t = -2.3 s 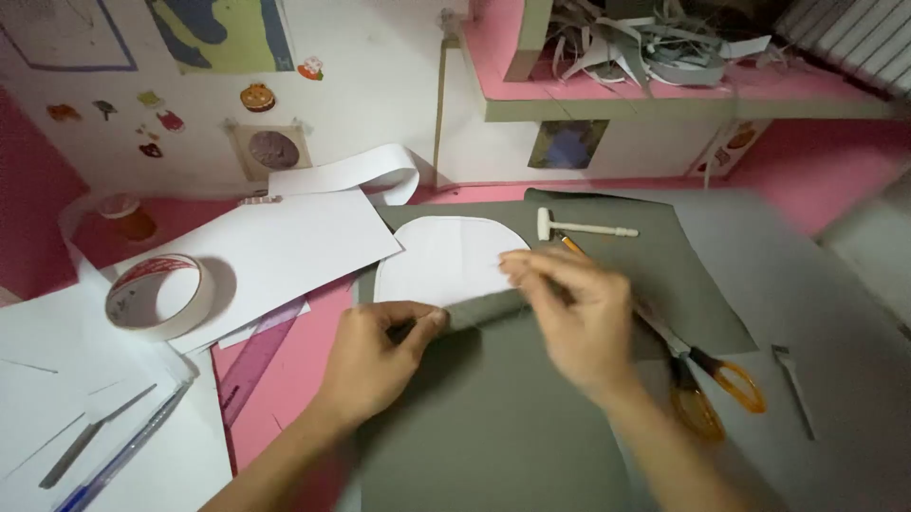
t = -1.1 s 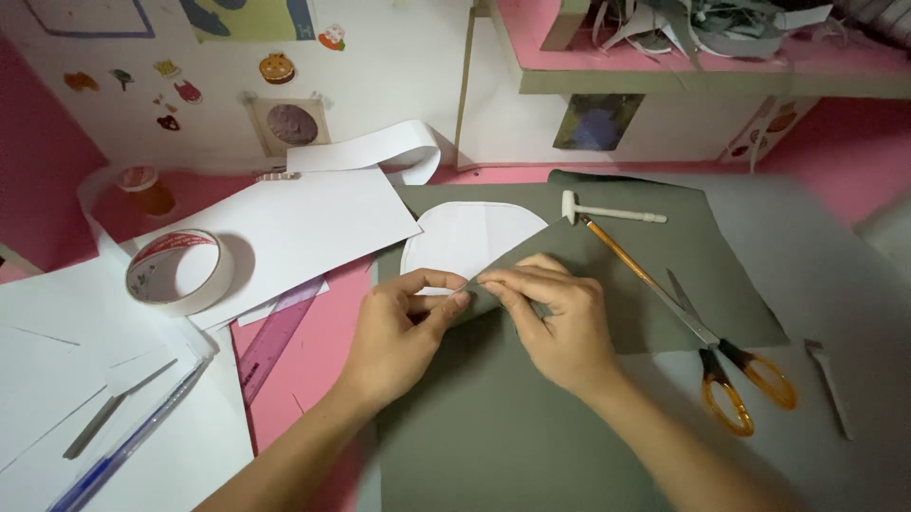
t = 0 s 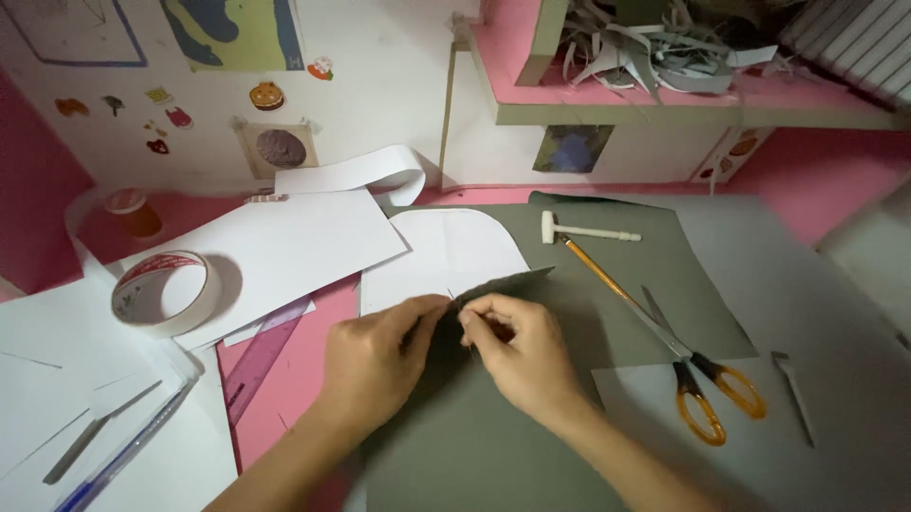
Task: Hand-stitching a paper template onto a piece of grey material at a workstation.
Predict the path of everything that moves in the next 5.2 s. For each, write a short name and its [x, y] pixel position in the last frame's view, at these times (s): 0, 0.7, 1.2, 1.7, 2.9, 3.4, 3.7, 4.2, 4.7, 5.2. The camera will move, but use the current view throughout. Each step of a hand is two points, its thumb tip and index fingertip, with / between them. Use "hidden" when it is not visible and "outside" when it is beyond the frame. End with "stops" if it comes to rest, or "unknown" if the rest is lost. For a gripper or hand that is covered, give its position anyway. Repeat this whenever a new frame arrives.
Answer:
white paper template with grey fabric backing: [447, 277] [449, 271] [470, 294] stops
sewing needle with thread: [453, 297] [467, 316] [692, 216] [535, 316] [534, 313] [532, 313] [531, 311] [535, 322] [556, 302] [603, 239]
left hand: [434, 313]/[438, 305] [453, 329]/[460, 331] [464, 364]/[462, 341] [450, 321]/[463, 336] [346, 282]/[342, 277] [440, 357]/[435, 359] [450, 340]/[452, 345] [409, 351]/[410, 362] [414, 287]/[420, 287] [526, 497]/[546, 499]
right hand: [467, 316]/[463, 335] [466, 312]/[459, 318] [704, 215]/[696, 211] [539, 395]/[545, 339] [544, 394]/[553, 337] [540, 394]/[549, 337] [539, 390]/[548, 336] [538, 394]/[546, 332] [553, 360]/[542, 306] [612, 246]/[600, 237]

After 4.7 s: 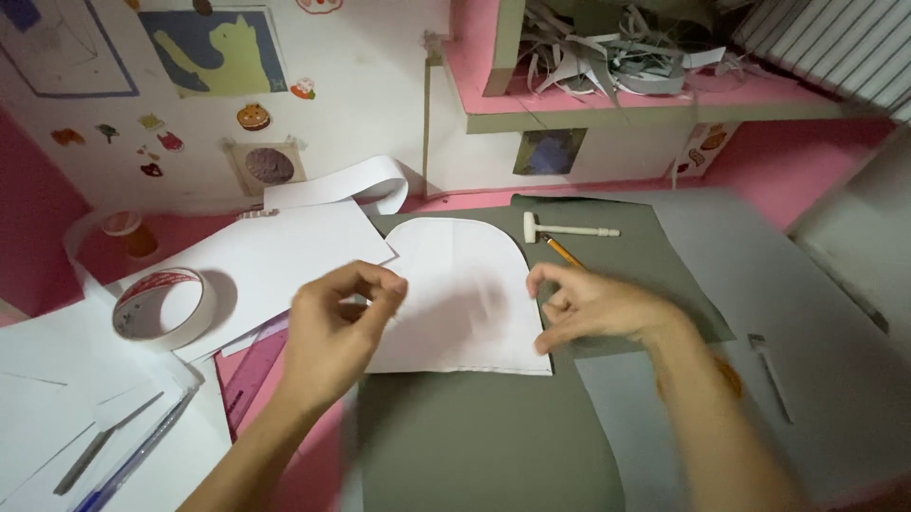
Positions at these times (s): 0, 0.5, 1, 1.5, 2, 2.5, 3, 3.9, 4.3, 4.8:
white paper template with grey fabric backing: [454, 296] [454, 296] [454, 296] [454, 296] [454, 296] [453, 296] [453, 296] [457, 294] [475, 299] [475, 300]
sewing needle with thread: [537, 299] [577, 236] [546, 221] [577, 210] [449, 344] [451, 362] [450, 348] stops
left hand: [398, 290]/[404, 290] [513, 483]/[532, 484] [394, 328]/[420, 316] [476, 411]/[481, 410] [419, 354]/[445, 361] [431, 384]/[433, 360] [407, 369]/[408, 387] [396, 360]/[414, 379] [435, 350]/[436, 343] [439, 345]/[436, 347]
right hand: [535, 353]/[525, 304] [586, 243]/[575, 235] [558, 226]/[545, 215] [586, 213]/[575, 206] [456, 341]/[444, 353] [459, 351]/[442, 355] [469, 343]/[499, 357] [470, 344]/[479, 362] [470, 332]/[464, 340] [460, 349]/[457, 353]

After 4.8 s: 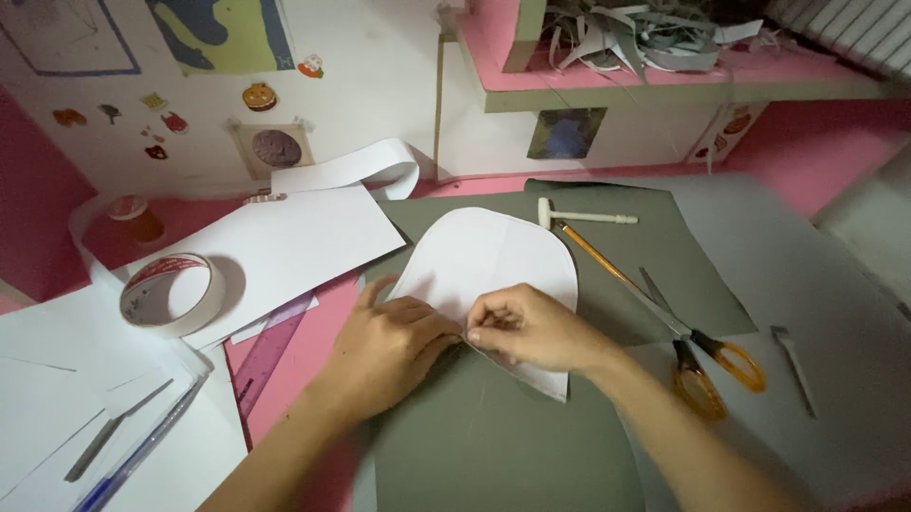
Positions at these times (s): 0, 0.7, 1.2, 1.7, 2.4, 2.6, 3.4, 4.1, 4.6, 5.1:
white paper template with grey fabric backing: [487, 289] [463, 269] [465, 274] [435, 247] [467, 265] [464, 267] [469, 267] [469, 269] [444, 251] [471, 279]
sewing needle with thread: [465, 336] [458, 320] [451, 306] [461, 314] [475, 325] [490, 291] [482, 293] [665, 173] [649, 185] [563, 230]
left hand: [450, 335]/[448, 337] [436, 315]/[441, 306] [451, 311]/[453, 329] [379, 256]/[381, 275] [432, 291]/[428, 297] [454, 310]/[434, 328] [463, 316]/[452, 340] [443, 314]/[439, 318] [415, 281]/[417, 288] [459, 365]/[473, 358]
right hand: [473, 339]/[470, 343] [545, 237]/[539, 235] [463, 310]/[460, 312] [785, 209]/[790, 234] [482, 304]/[468, 318] [495, 294]/[494, 295] [490, 292]/[490, 305] [675, 184]/[664, 187] [661, 197]/[647, 194] [562, 233]/[568, 231]

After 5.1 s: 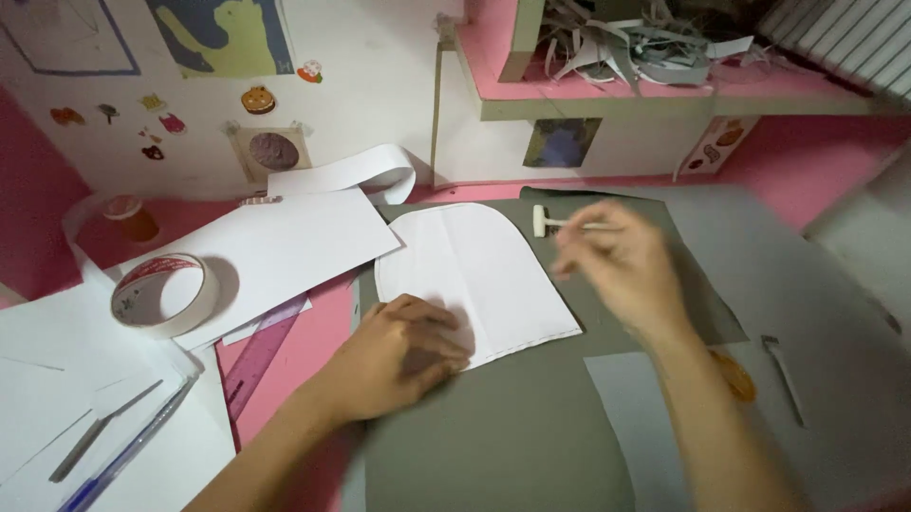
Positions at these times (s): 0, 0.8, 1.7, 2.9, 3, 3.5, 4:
sewing needle with thread: [558, 238] [470, 344] [470, 347] [470, 344] [472, 340] [472, 334] [544, 228]
left hand: [452, 371]/[466, 364] [459, 379]/[461, 363] [455, 376]/[460, 362] [446, 361]/[448, 366] [446, 354]/[451, 358] [447, 331]/[448, 336] [427, 313]/[445, 304]
right hand: [557, 241]/[563, 238] [478, 343]/[471, 343] [479, 344]/[471, 346] [484, 343]/[475, 349] [485, 338]/[477, 343] [482, 333]/[478, 340] [557, 228]/[546, 227]

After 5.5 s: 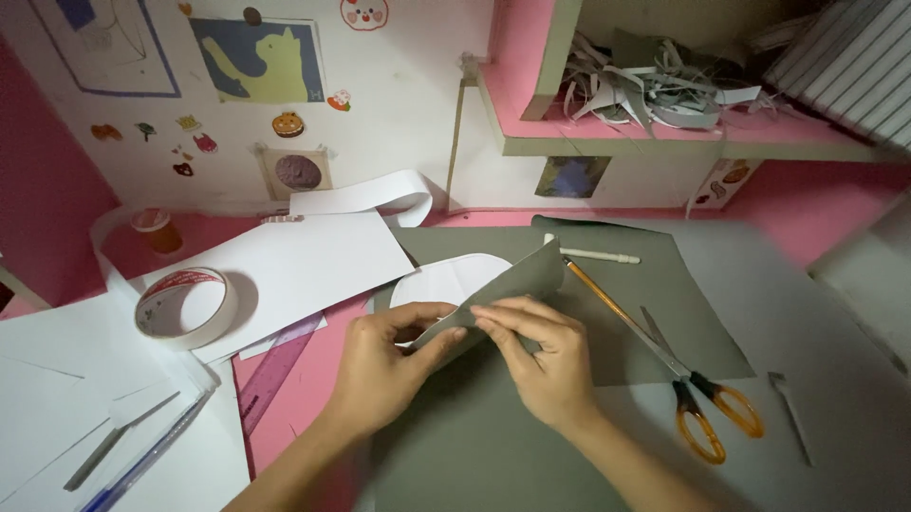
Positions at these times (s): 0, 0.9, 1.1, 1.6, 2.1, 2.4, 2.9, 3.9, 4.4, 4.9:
white paper template with grey fabric backing: [467, 296] [465, 300] [464, 297] [460, 280] [462, 281] [456, 283] [461, 293] [465, 316] stops
sewing needle with thread: [473, 313] [465, 315] [467, 304] [469, 313] [472, 318] [473, 320] [546, 275] [510, 303] stops
left hand: [459, 333]/[455, 316] [463, 338]/[473, 316] [454, 329]/[459, 318] [448, 331]/[466, 324] [433, 337]/[466, 331] [441, 337]/[465, 332] [430, 359]/[461, 356] [422, 299]/[430, 313] [442, 392]/[442, 391] [413, 384]/[411, 386]
right hand: [485, 321]/[473, 309] [477, 320]/[463, 306] [480, 326]/[473, 303] [477, 326]/[470, 343] [477, 338]/[472, 347] [498, 310]/[505, 305] [595, 248]/[593, 257] [511, 423]/[490, 284] [499, 397]/[498, 284] [507, 417]/[492, 292]

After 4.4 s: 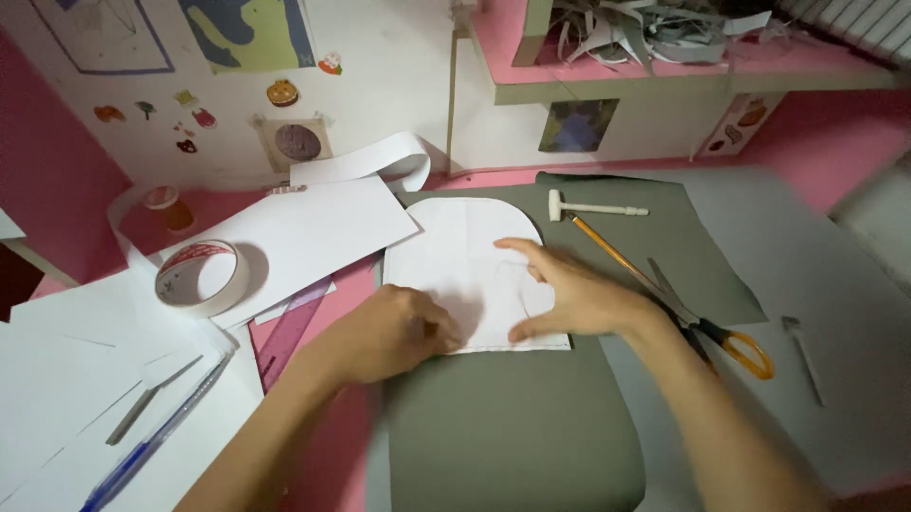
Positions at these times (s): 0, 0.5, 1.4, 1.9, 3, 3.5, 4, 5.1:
sewing needle with thread: [517, 265] [515, 264] [512, 267] [545, 247] [614, 189] [458, 345] stops
left hand: [449, 348]/[449, 348] [421, 342]/[420, 345] [371, 341]/[336, 337] [405, 312]/[397, 306] [472, 368]/[461, 349] [460, 397]/[435, 317] [459, 402]/[437, 323] [429, 364]/[438, 331]
right hand: [504, 350]/[501, 242] [513, 369]/[496, 250] [510, 366]/[495, 250] [521, 311]/[527, 216] [626, 185]/[621, 173] [459, 331]/[459, 330] [460, 336]/[458, 335] [462, 340]/[459, 341]

